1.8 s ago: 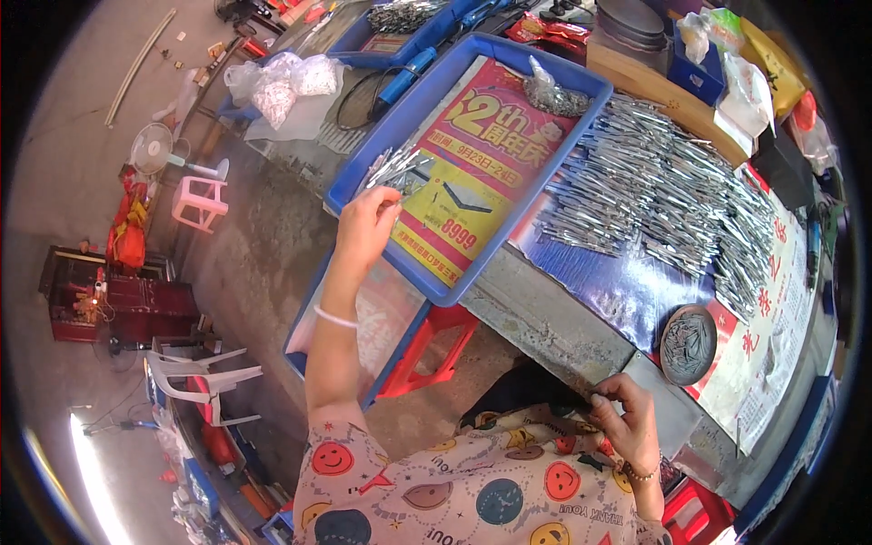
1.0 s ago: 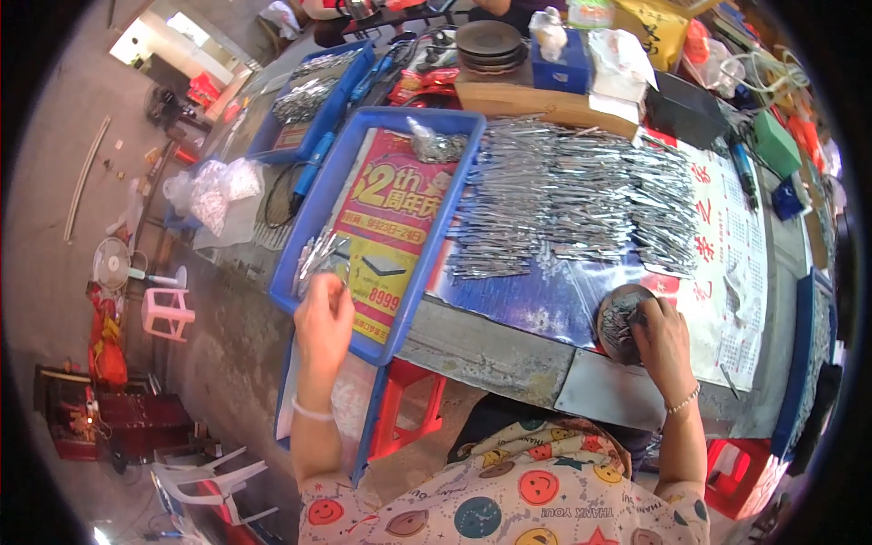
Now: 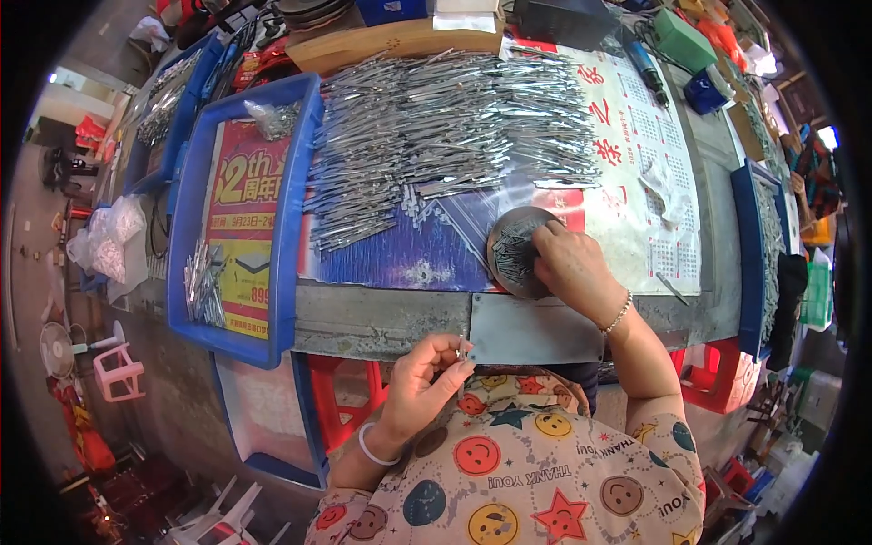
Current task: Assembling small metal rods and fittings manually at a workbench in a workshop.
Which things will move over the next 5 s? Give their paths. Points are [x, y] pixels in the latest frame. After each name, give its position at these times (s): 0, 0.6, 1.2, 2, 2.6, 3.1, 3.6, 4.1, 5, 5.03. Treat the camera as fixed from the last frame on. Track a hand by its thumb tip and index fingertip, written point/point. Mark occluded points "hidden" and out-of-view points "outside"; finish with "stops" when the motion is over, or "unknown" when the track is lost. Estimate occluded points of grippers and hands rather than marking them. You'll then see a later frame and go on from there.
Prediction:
slim silver metal rod: [462, 349] [479, 345] [498, 341] [495, 346] [487, 353] [485, 356] [484, 354] [480, 352] [386, 249] [381, 247]
small dark metal pin: hidden [537, 250] [513, 322] [508, 337] hidden hidden hidden hidden hidden hidden
left hand: [467, 365]/[468, 347] [479, 362]/[483, 345] [494, 357]/[499, 341] [487, 361]/[492, 345] [483, 358]/[482, 344] [470, 361]/[486, 368] [470, 358]/[485, 363] [467, 356]/[484, 359] [375, 263]/[381, 246] [373, 260]/[379, 241]
right hand: [545, 258]/[546, 249] [551, 257]/[547, 237] [525, 309]/[526, 309] [512, 317]/[523, 321] [501, 345]/[516, 340] [502, 325]/[502, 331] [495, 330]/[500, 337] [491, 328]/[496, 335] [499, 329]/[497, 320] [499, 332]/[498, 324]

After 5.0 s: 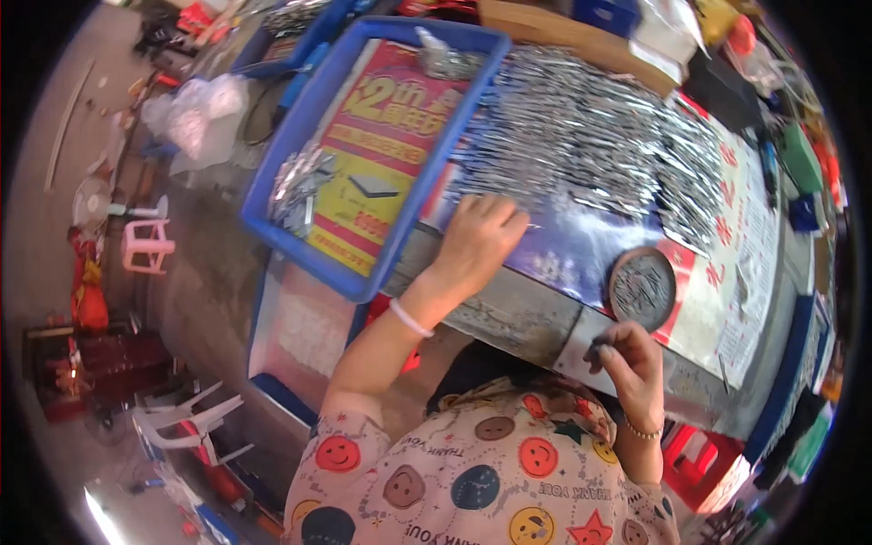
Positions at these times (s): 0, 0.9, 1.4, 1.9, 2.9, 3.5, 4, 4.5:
slim silver metal rod: [523, 225] [508, 210] stops
slim silver metal rod: hidden hidden [293, 180] [556, 336] [591, 355] [593, 358] [594, 358] [586, 363]
small dark metal pin: hidden hidden hidden [651, 298] [639, 356] [637, 358] [637, 356] hidden
left hand: [512, 233]/[525, 219] [309, 195]/[305, 187] [290, 194]/[286, 191] [550, 341]/[560, 328] [588, 354]/[594, 346] [584, 355]/[590, 348] stops
right hand: [604, 350]/[604, 342] [636, 336]/[641, 330] [647, 299]/[653, 283] [657, 302]/[664, 300] [641, 363]/[639, 353] [636, 366]/[637, 354] [635, 364]/[639, 349] [618, 370]/[620, 360]

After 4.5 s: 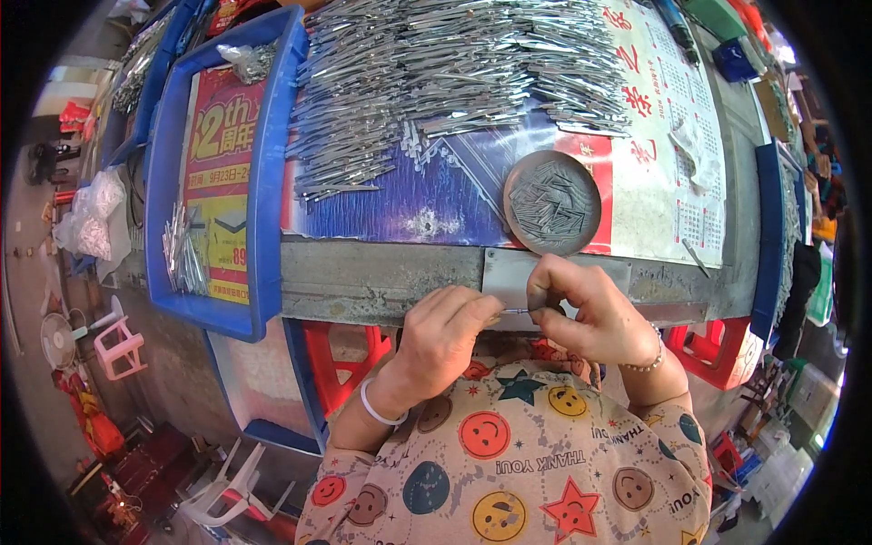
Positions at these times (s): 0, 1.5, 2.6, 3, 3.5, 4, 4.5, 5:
slim silver metal rod: [512, 312] [501, 322] [491, 315] [488, 315] [354, 186] [352, 187] hidden hidden
left hand: [491, 311]/[493, 302] [489, 324]/[517, 330] [474, 321]/[496, 327] [472, 318]/[499, 323] [345, 140]/[344, 129] [227, 220]/[222, 208] [196, 237]/[195, 225] [231, 315]/[211, 276]
right hand: [543, 315]/[540, 303] [516, 292]/[530, 299] [504, 287]/[509, 295] [501, 289]/[507, 295] [517, 311]/[515, 314] [510, 323]/[509, 323] [550, 287]/[556, 273] [566, 242]/[574, 222]

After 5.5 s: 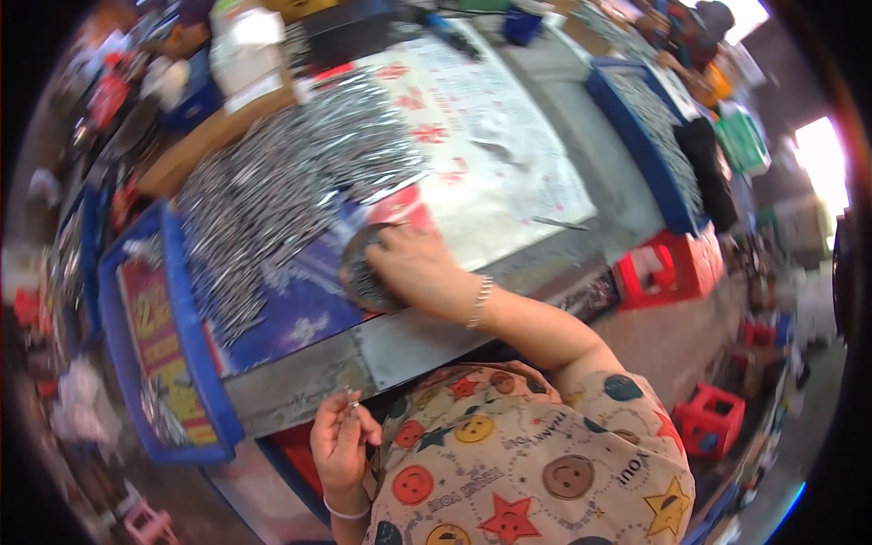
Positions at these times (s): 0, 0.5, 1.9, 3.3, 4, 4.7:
slim silver metal rod: [352, 405] [342, 382] [403, 384] [412, 398] [367, 414] [358, 409]
small dark metal pin: hidden hidden [412, 371] [419, 392] hidden hidden
left hand: [347, 415]/[352, 393] [350, 390]/[353, 372] [398, 395]/[394, 386] [410, 407]/[405, 398] [361, 429]/[349, 415] [354, 432]/[340, 408]
right hand: [388, 272]/[382, 260] [368, 274]/[368, 262] [422, 370]/[408, 362] [431, 390]/[424, 385] [374, 401]/[382, 394] [361, 395]/[376, 393]

